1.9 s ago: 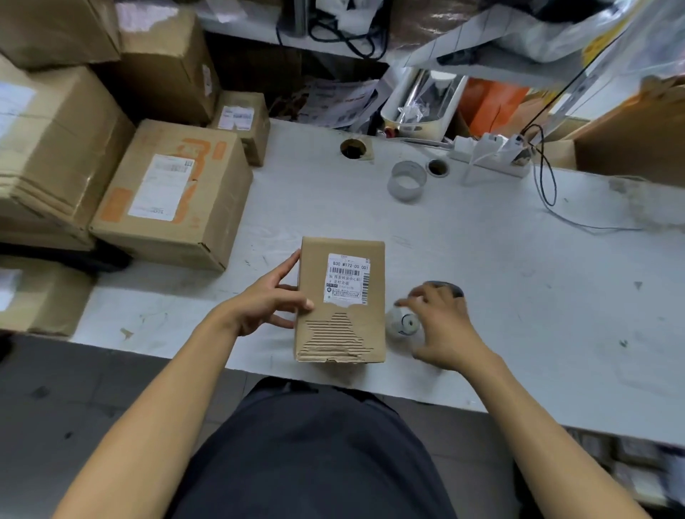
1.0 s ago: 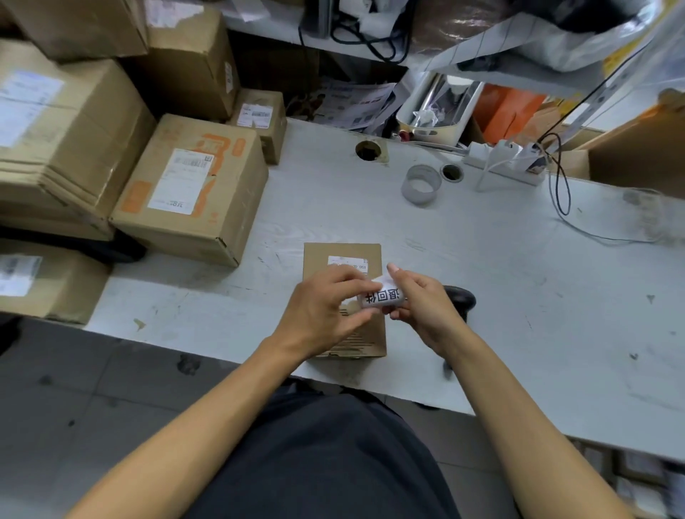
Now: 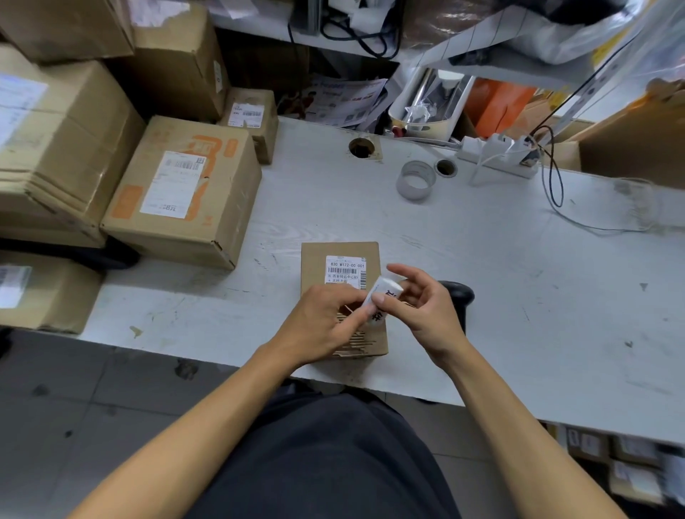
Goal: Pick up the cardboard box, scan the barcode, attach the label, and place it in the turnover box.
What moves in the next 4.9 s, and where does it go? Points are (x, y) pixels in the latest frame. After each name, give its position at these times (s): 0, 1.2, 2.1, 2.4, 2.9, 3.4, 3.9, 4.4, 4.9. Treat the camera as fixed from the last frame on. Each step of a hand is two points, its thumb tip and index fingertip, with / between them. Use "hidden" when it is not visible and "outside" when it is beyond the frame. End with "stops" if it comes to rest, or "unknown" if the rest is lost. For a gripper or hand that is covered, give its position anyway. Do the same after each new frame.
small cardboard box with torn corrugated patch: (342, 297) (342, 297) (347, 299) (405, 276) outside outside outside outside (622, 501)
roll of white return labels: (382, 294) (341, 307) hidden hidden (410, 331) stops
left hand: (373, 301)/(377, 310) (346, 303)/(310, 317) (328, 317)/(314, 272) (373, 299)/(363, 241) (682, 490)/(672, 407) outside outside outside/(656, 509) (604, 483)/(604, 471)
right hand: (375, 297)/(387, 266) (337, 302)/(322, 284) (370, 297)/(379, 290) (446, 289)/(464, 276) outside outside outside outside (610, 504)/outside

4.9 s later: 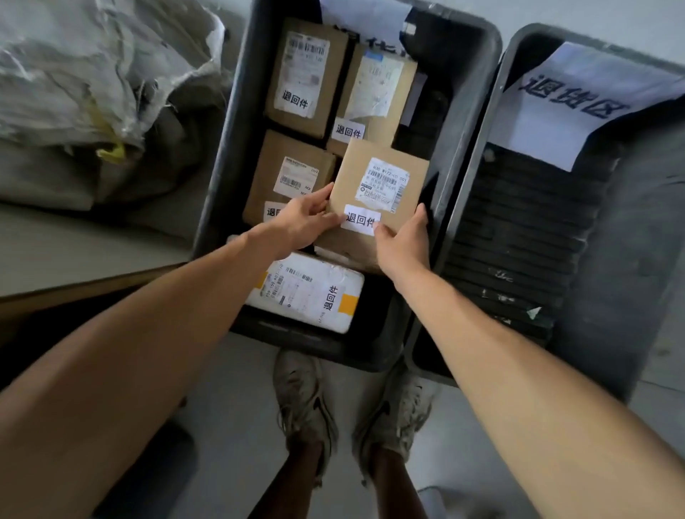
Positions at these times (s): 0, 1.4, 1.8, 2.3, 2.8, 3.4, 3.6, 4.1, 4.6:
small cardboard box with torn corrugated patch: (371, 205) (351, 206) stops

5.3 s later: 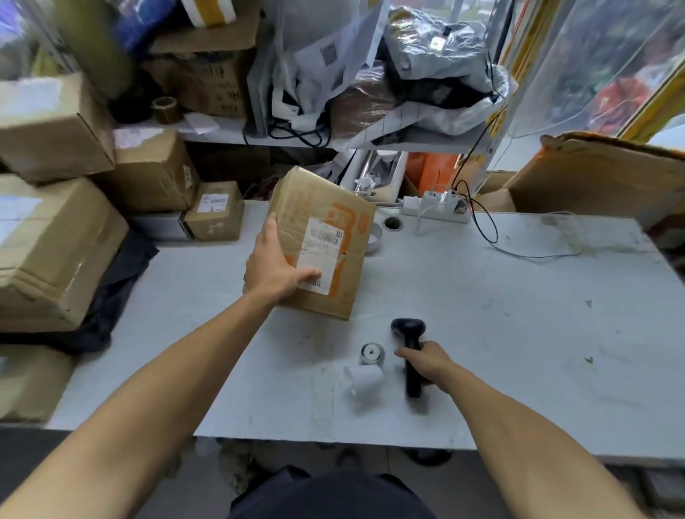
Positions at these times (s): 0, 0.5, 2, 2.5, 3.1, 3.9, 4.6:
cardboard box with orange print: (319, 243) (314, 244) (291, 295) (288, 289) stops
roll of white return labels: (369, 361) (369, 361) (370, 358) (372, 341) (359, 348) (329, 329) (338, 313)
black handheld barcode scanner: (410, 351) (405, 228) (430, 343) stops
left hand: (325, 272)/(274, 214) (324, 273)/(271, 215) (294, 301)/(250, 277) (389, 362)/(358, 318) (338, 377)/(332, 334) (316, 329)/(312, 311) (339, 322)/(328, 293)
right hand: (395, 351)/(405, 360) (394, 227)/(390, 238) (361, 361)/(367, 358) (379, 359)/(386, 340) (392, 347)/(379, 327) (340, 320)/(335, 324) (346, 318)/(341, 301)

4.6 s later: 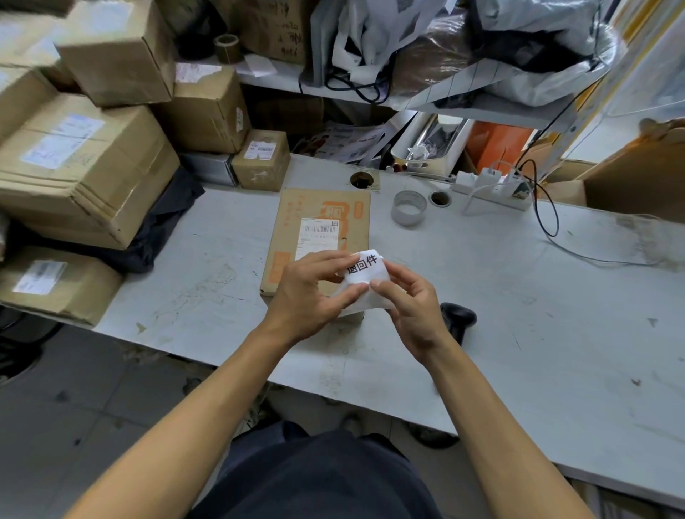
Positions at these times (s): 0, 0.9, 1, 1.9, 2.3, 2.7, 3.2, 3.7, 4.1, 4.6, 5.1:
cardboard box with orange print: (319, 244) (319, 244) (319, 244) (319, 244) (319, 244) (320, 250) (327, 229) (531, 245) outside outside outside
roll of white return labels: (364, 275) (357, 279) (358, 280) (363, 290) (386, 302) (393, 321) (394, 328) (395, 334) stops
left hand: (363, 283)/(358, 252) (340, 260)/(340, 252) (342, 259)/(341, 255) (326, 239)/(321, 240) (311, 267)/(308, 269) (297, 249)/(275, 229) (303, 247)/(298, 221) (489, 260)/(481, 219) outside outside outside
right hand: (371, 281)/(369, 264) (368, 276)/(369, 279) (367, 278)/(369, 280) (372, 278)/(371, 287) (396, 289)/(397, 298) (390, 297)/(419, 294) (350, 249)/(360, 239) (564, 295)/(590, 278) outside outside outside

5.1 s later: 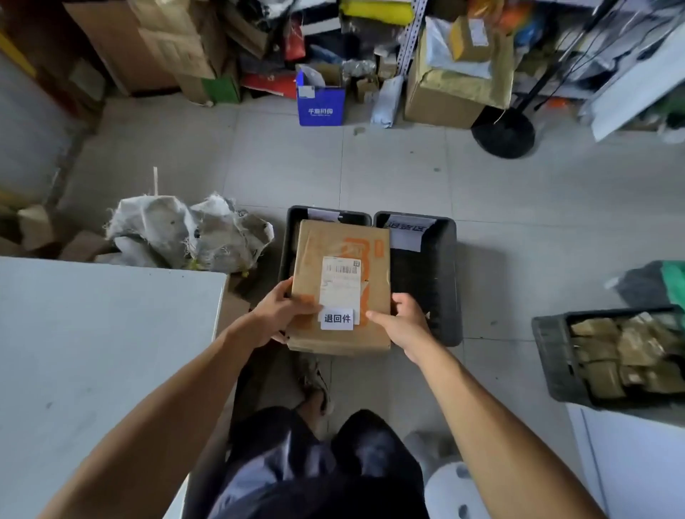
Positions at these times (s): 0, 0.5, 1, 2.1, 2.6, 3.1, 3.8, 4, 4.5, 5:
cardboard box with orange print: (340, 286) (332, 259) (319, 234) stops
left hand: (322, 307)/(307, 283) (329, 267)/(312, 264) (331, 249)/(320, 254) (324, 213)/(320, 210) (89, 484)/(53, 477) unknown
right hand: (367, 313)/(388, 298) (353, 257)/(360, 244) (341, 224)/(356, 217) (379, 218)/(378, 218) (213, 295)/(187, 283) outside unknown

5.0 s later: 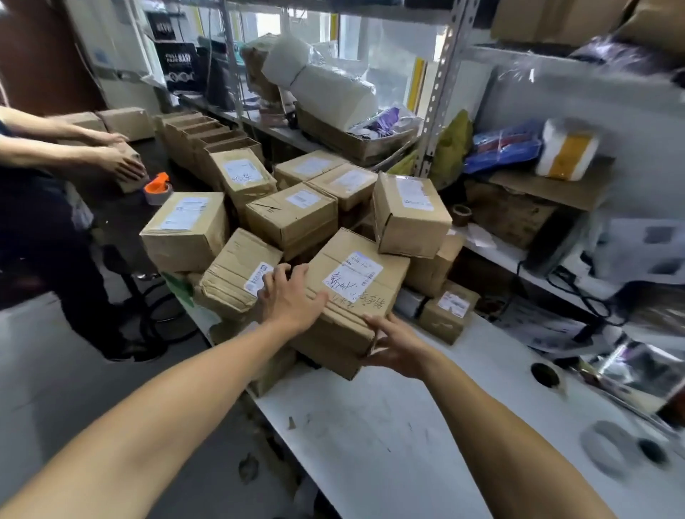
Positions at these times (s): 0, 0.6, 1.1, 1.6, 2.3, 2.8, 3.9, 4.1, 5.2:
large creased cardboard box with handwriting: (345, 297) (479, 414) (588, 458) (627, 480) (599, 447) (607, 470) outside stops
left hand: (327, 287)/(304, 266) (467, 440)/(434, 398) (569, 488)/(536, 435) (613, 512)/(559, 432) (591, 472)/(523, 396) (583, 470)/(527, 414) outside/(554, 484) outside outside
right hand: (361, 319)/(365, 312) (543, 495)/(527, 437) outside outside outside outside outside outside outside

